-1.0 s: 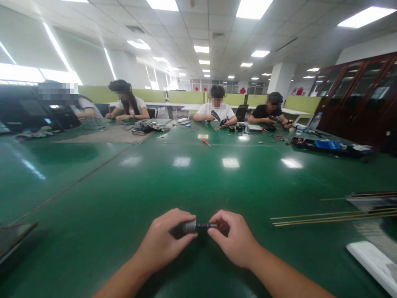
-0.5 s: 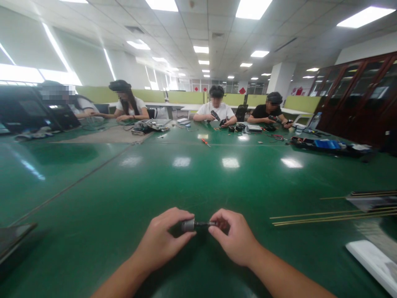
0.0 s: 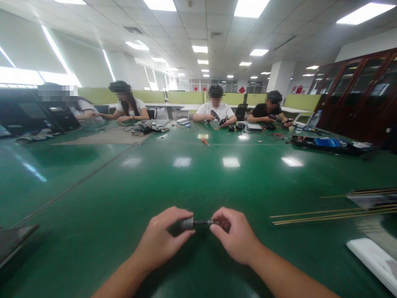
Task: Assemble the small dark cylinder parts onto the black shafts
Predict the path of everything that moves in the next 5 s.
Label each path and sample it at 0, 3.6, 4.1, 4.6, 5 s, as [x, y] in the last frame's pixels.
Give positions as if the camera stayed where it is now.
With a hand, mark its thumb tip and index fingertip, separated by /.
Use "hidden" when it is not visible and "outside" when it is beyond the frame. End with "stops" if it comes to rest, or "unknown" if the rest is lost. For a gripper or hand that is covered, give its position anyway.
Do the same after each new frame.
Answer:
black shaft with grey metal cylinder: hidden hidden hidden [154, 224] [205, 218]
right hand: [214, 228]/[212, 227] [199, 278]/[195, 255] [199, 279]/[195, 258] [203, 251]/[204, 240] [216, 234]/[216, 214]

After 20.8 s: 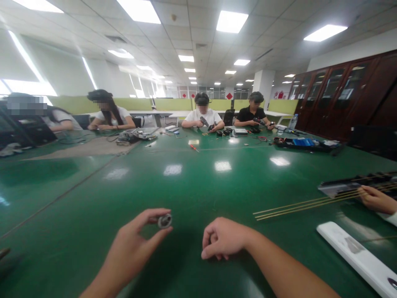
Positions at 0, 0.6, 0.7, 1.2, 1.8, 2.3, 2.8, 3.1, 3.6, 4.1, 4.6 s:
black shaft with grey metal cylinder: [165, 221] [195, 229] [194, 230] [197, 234] stops
left hand: [176, 225]/[177, 213] [189, 235]/[192, 225] [190, 235]/[192, 226] [194, 241]/[196, 230] stops
right hand: [202, 262]/[207, 254] [210, 237]/[202, 225] [206, 243]/[200, 227] [203, 240]/[201, 234] stops

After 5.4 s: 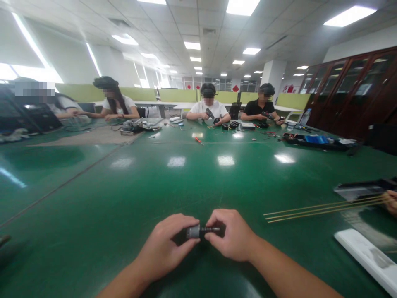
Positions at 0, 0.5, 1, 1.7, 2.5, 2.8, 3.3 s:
black shaft with grey metal cylinder: [200, 232] [199, 230] [199, 229] [197, 228] [195, 226] [194, 224] [193, 223]
left hand: [195, 237]/[199, 226] [195, 237]/[199, 225] [194, 235]/[197, 225] [192, 234]/[196, 222] [190, 232]/[193, 220] [190, 231]/[192, 219] [188, 230]/[191, 217]
right hand: [209, 237]/[210, 232] [209, 236]/[210, 232] [209, 234]/[210, 230] [210, 233]/[211, 230] [210, 229]/[210, 227] [210, 228]/[210, 225] [211, 225]/[212, 224]

